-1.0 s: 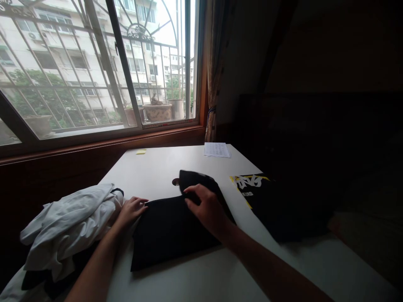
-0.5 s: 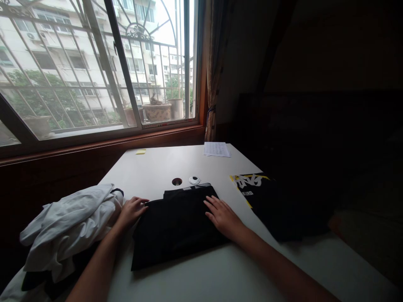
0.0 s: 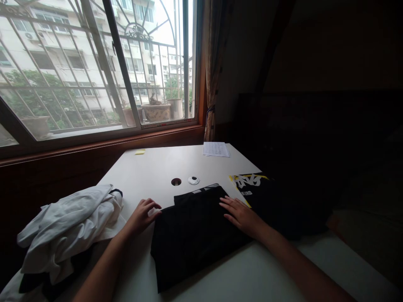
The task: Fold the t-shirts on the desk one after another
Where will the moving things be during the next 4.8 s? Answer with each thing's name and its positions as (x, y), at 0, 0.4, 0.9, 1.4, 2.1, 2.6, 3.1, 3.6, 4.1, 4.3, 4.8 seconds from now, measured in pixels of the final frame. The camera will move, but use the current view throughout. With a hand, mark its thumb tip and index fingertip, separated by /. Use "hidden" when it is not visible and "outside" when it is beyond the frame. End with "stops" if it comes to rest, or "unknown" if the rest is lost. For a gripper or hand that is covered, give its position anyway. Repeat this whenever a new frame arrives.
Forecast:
plain black t-shirt: (196, 233) (198, 226) (196, 220) (190, 221) (206, 228) (208, 224) (207, 226) (205, 225) (198, 231) (196, 231) (195, 233)
left hand: (162, 213)/(162, 211) (165, 216)/(166, 208) (165, 215)/(164, 208) (163, 209)/(162, 199) (170, 213)/(172, 203) (169, 216)/(171, 207) (175, 208)/(173, 197) (175, 198)/(171, 200) (164, 202)/(161, 206) (160, 202)/(158, 207) (159, 210)/(156, 206)
right hand: (225, 215)/(218, 205) (197, 268)/(192, 249) (186, 246)/(181, 242) (187, 244)/(182, 239) (221, 211)/(215, 207) (197, 286)/(193, 258) (201, 265)/(201, 267) (205, 249)/(201, 248) (197, 258)/(194, 258) (193, 270)/(189, 268) (190, 276)/(184, 272)

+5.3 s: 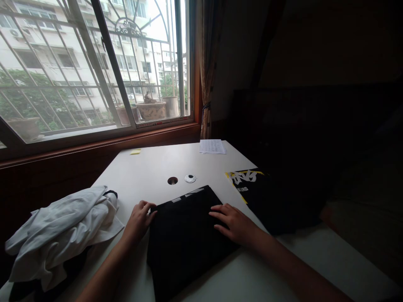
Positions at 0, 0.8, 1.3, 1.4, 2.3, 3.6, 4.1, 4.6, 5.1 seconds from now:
plain black t-shirt: (189, 238) (192, 245) (192, 235) (196, 225) (184, 236) (198, 236) (229, 213) (258, 201) (263, 204)
left hand: (157, 212)/(158, 209) (157, 207)/(155, 210) (157, 213)/(158, 213) (166, 229)/(169, 229) (162, 218)/(167, 206) (172, 230)/(177, 222) stops
right hand: (217, 226)/(209, 215) (211, 197)/(211, 200) (214, 195)/(213, 196) (221, 193)/(217, 195) (201, 213)/(200, 200) (206, 213)/(206, 191) (231, 190)/(219, 175) (259, 182)/(261, 168) unknown

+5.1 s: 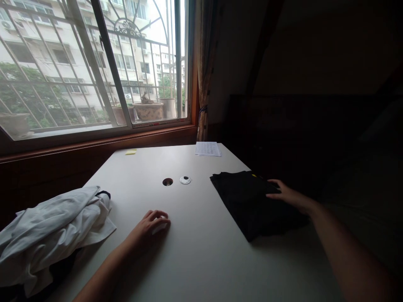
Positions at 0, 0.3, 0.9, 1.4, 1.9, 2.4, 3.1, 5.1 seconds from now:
plain black t-shirt: (255, 206) (258, 207) (258, 200) (262, 202) (266, 205) (267, 201) (260, 201) (260, 201)
white t-shirt: (52, 232) (52, 232) (52, 232) (52, 232) (52, 232) (52, 232) (52, 232) (186, 225)
left hand: (165, 228)/(171, 223) (165, 227)/(171, 223) (165, 227)/(171, 223) (164, 227)/(170, 223) (165, 226)/(170, 223) (164, 227)/(171, 223) (164, 227)/(170, 223) (169, 237)/(172, 215)

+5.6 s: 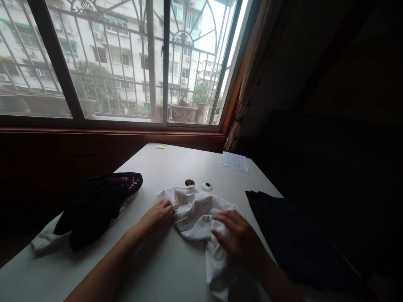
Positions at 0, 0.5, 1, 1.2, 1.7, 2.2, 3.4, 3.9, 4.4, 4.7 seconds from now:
white t-shirt: (203, 223) (213, 225) (213, 219) (212, 218) (198, 221) (203, 219) (181, 219) (183, 223) (188, 220) (180, 222)
left hand: (171, 218)/(174, 215) (160, 201)/(160, 201) (147, 192)/(150, 189) (170, 207)/(177, 207) (176, 222)/(185, 216) (164, 209)/(176, 206) unknown
right hand: (219, 230)/(214, 218) (231, 209)/(227, 211) unknown

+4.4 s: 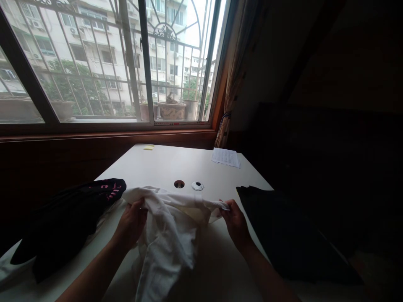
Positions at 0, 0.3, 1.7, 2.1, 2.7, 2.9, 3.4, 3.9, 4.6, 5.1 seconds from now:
white t-shirt: (173, 228) (166, 230) (182, 230) (172, 237) (180, 233) (182, 234) (186, 245) (192, 241) (191, 218) (191, 213)
left hand: (147, 197)/(145, 197) (127, 192)/(119, 188) (152, 214)/(153, 213) (153, 205)/(156, 208) (150, 202)/(154, 202) (160, 208)/(150, 192) (174, 237)/(172, 202) (131, 196)/(133, 173) outside/(164, 285) (137, 260)/(150, 253)

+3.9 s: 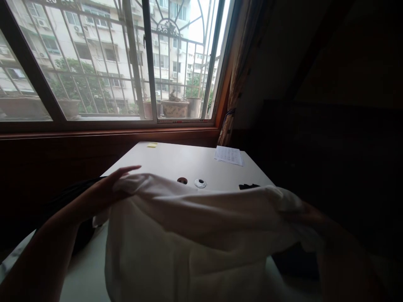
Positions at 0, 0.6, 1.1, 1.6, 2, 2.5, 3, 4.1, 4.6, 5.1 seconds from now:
white t-shirt: (195, 235) (194, 214) (195, 208) (183, 232) (183, 232) (183, 232) (183, 232) (177, 237) stops
black t-shirt with pink print: (69, 201) (69, 201) (69, 201) (69, 201) (69, 201) (79, 201) (77, 198) (82, 196) stops
left hand: (137, 190)/(138, 168) (165, 296)/(168, 276) (143, 251)/(155, 245) (126, 295)/(143, 269) (121, 227)/(128, 210) (107, 194)/(105, 178) (118, 190)/(117, 181) unknown

